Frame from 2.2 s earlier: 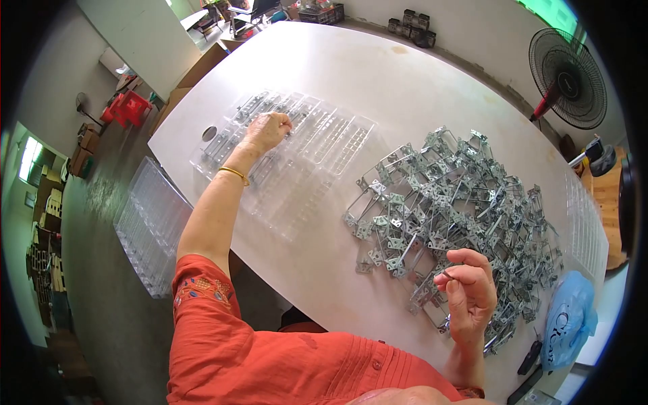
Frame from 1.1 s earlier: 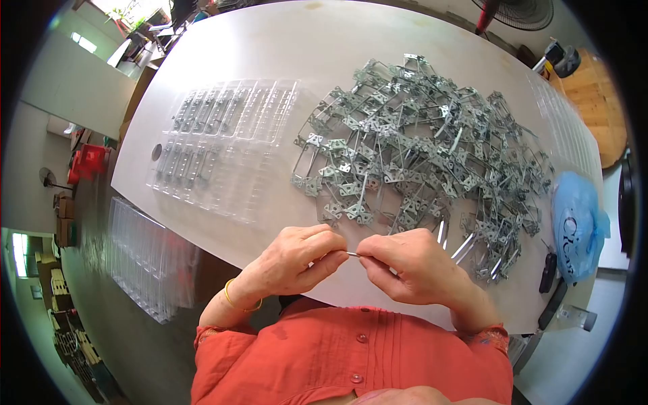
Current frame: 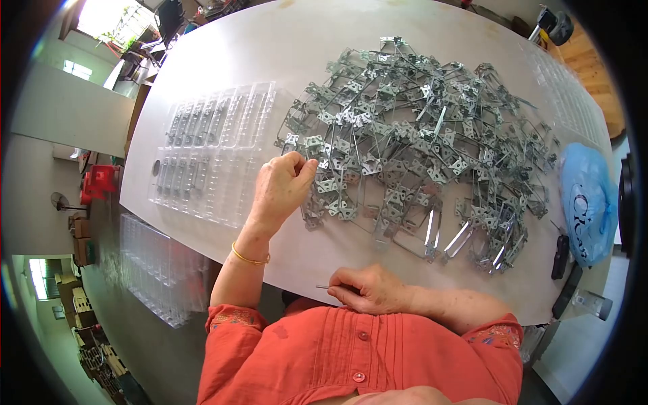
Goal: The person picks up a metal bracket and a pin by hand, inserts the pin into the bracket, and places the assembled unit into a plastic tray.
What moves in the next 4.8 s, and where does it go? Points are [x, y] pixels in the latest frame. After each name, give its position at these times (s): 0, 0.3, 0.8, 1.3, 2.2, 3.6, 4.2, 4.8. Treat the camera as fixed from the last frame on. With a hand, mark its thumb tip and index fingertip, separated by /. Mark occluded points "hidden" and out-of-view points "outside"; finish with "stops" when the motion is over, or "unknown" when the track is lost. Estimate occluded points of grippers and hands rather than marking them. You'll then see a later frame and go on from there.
thin metal pin: [323, 287] [322, 285] [321, 286] [373, 215] [365, 213] [370, 212] [359, 223] [355, 244]
metal bracket: [315, 184] [310, 178] [325, 187] [325, 205] [342, 229] [341, 243] [341, 254] [338, 259]
left hand: [314, 159]/[303, 175] [304, 153]/[306, 165] [305, 162]/[310, 176] [311, 197]/[325, 178] [348, 247]/[351, 199] [325, 243]/[349, 205] [334, 265]/[354, 226] [329, 279]/[350, 247]
right hand: [334, 294]/[339, 291] [334, 293]/[337, 288] [335, 292]/[336, 287] [380, 227]/[381, 220] [376, 228]/[377, 215] [379, 222]/[383, 213] [364, 239]/[378, 244] [362, 254]/[358, 241]

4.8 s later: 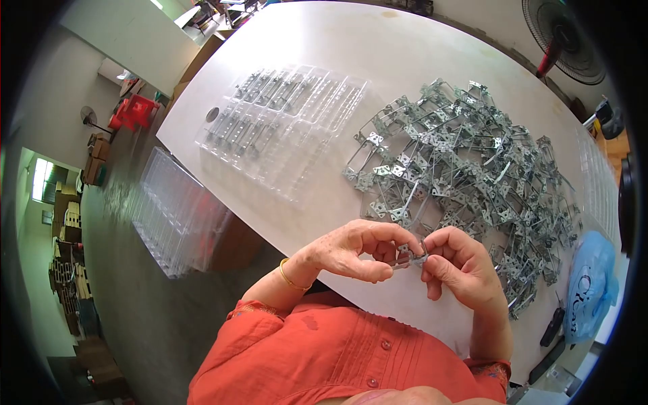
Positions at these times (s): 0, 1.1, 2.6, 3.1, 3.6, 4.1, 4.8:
thin metal pin: [424, 250] [446, 233] [451, 215] [448, 226] [459, 210] [453, 219] [461, 224]
metal bracket: [404, 259] [402, 242] [414, 219] [426, 231] [426, 218] [427, 223] [422, 266]
left hand: [391, 276]/[414, 252] [396, 241]/[422, 213] [408, 241]/[406, 195] [409, 207]/[415, 221] [410, 203]/[414, 218] [410, 223]/[410, 229] [412, 269]/[408, 266]
right hand: [429, 261]/[426, 249] [463, 240]/[470, 236] [453, 226]/[454, 221] [453, 232]/[461, 225] [465, 228]/[469, 224] [461, 233]/[464, 224] [464, 230]/[466, 239]

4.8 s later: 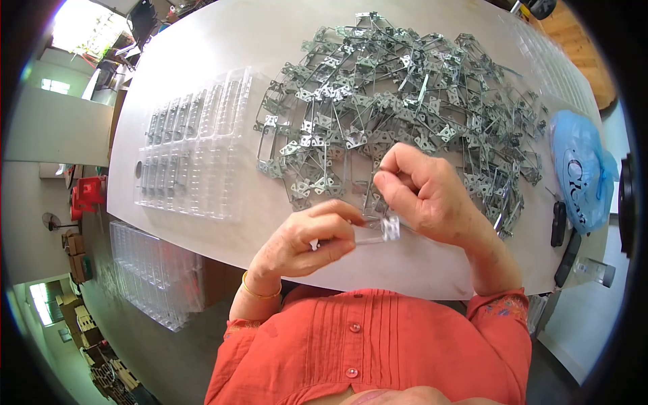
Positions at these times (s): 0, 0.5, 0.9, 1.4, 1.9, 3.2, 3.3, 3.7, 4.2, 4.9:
thin metal pin: [378, 172] [370, 171] [365, 169] [370, 201] [368, 161] [370, 172] [361, 177] [373, 156] [361, 188] [309, 265]
metal bracket: [359, 233] [330, 191] [335, 190] [329, 208] [325, 190] [341, 184] [343, 187] [346, 177] [335, 190] [174, 182]
left hand: [350, 240]/[343, 240] [303, 188]/[313, 201] [304, 191]/[314, 206] [300, 197]/[309, 215] [294, 194]/[303, 211] [338, 209]/[326, 195] [346, 213]/[335, 196] [317, 199]/[310, 175] [316, 214]/[311, 212] [166, 202]/[165, 203]
right hand: [384, 178]/[393, 185] [385, 177]/[389, 169] [378, 181]/[380, 177] [376, 197]/[374, 186] [382, 178]/[383, 168] [381, 176]/[380, 178] [375, 183]/[375, 183] [382, 165]/[381, 166] [366, 191]/[365, 187] [318, 269]/[314, 263]

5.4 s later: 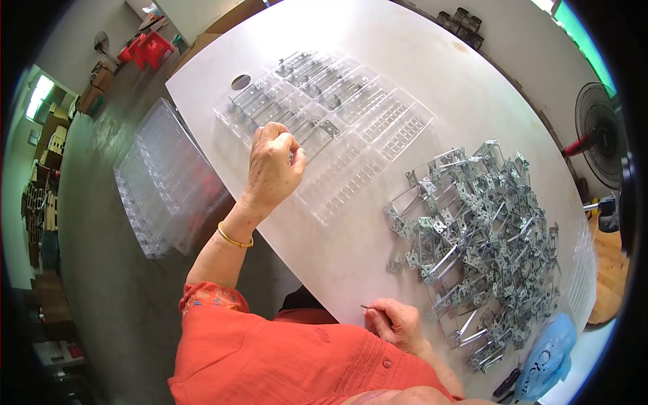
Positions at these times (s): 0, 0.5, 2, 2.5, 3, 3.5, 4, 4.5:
left hand: [299, 152]/[296, 151] [303, 156]/[298, 157] [286, 141]/[289, 134] [297, 156]/[301, 152] [351, 183]/[356, 178] [434, 197]/[435, 193] [482, 265]/[481, 248] [494, 230]/[492, 216]

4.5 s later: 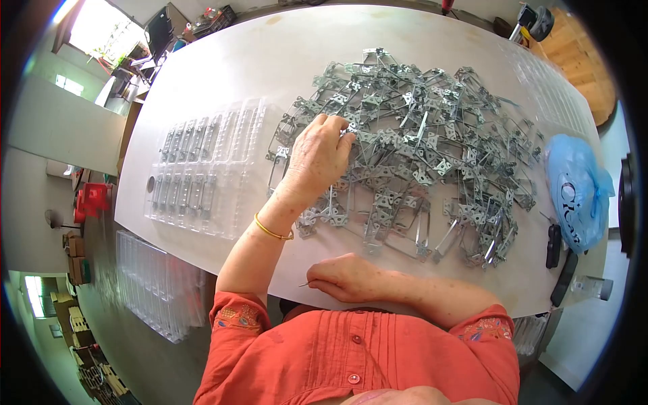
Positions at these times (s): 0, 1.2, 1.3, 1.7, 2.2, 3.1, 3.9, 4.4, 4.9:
thin metal pin: [305, 285] [304, 286] [303, 291] [342, 250] [339, 206] [366, 228] [356, 199] stops
metal bracket: [346, 147] [348, 166] [339, 181] [329, 222] [325, 232] [324, 208] [332, 197] [337, 208] [344, 228]
left hand: [351, 136]/[343, 125] [336, 146]/[342, 144] [331, 156]/[341, 153] [333, 195]/[343, 195] [325, 204]/[338, 205] [316, 198]/[338, 200] [328, 203]/[343, 193] [342, 219]/[345, 197] [344, 241]/[352, 217]
right hand: [317, 286]/[316, 281] [316, 287]/[315, 282] [317, 291]/[314, 286] [354, 251]/[351, 244] [350, 206]/[348, 198] [369, 199]/[366, 188] [361, 207]/[362, 202] [355, 212]/[354, 196] [369, 206]/[372, 206]

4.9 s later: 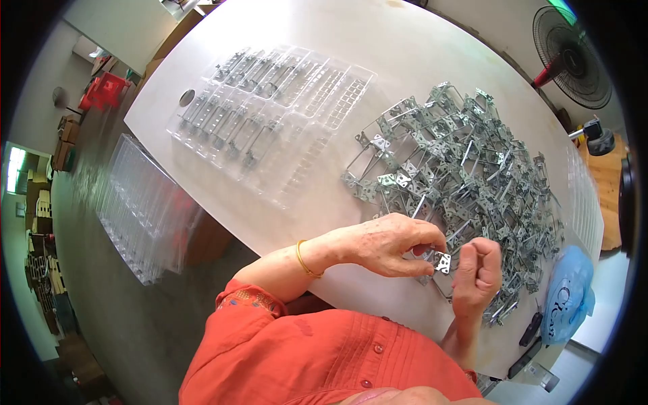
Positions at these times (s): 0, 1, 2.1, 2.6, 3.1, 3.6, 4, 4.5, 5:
thin metal pin: [454, 236] [463, 237] [448, 253] [452, 252] [462, 249] [460, 247] [451, 241] [465, 234] [460, 232]
metal bracket: [433, 257] [437, 232] [438, 259] [419, 276] [426, 240] [429, 242] [432, 245] [433, 220] [439, 220]
left hand: [431, 270]/[442, 250] [439, 234]/[444, 224] [431, 273]/[434, 243] [416, 299]/[424, 269] [440, 229]/[437, 222] [439, 238]/[437, 224] [439, 256]/[439, 231] [425, 231]/[450, 196] [432, 236]/[449, 190]
right hand: [463, 248]/[463, 248] [462, 246]/[473, 248] [467, 251]/[449, 255] [453, 255]/[452, 264] [474, 257]/[486, 252] [456, 257]/[476, 256] [452, 253]/[466, 255] [473, 249]/[465, 252] [463, 246]/[461, 242]

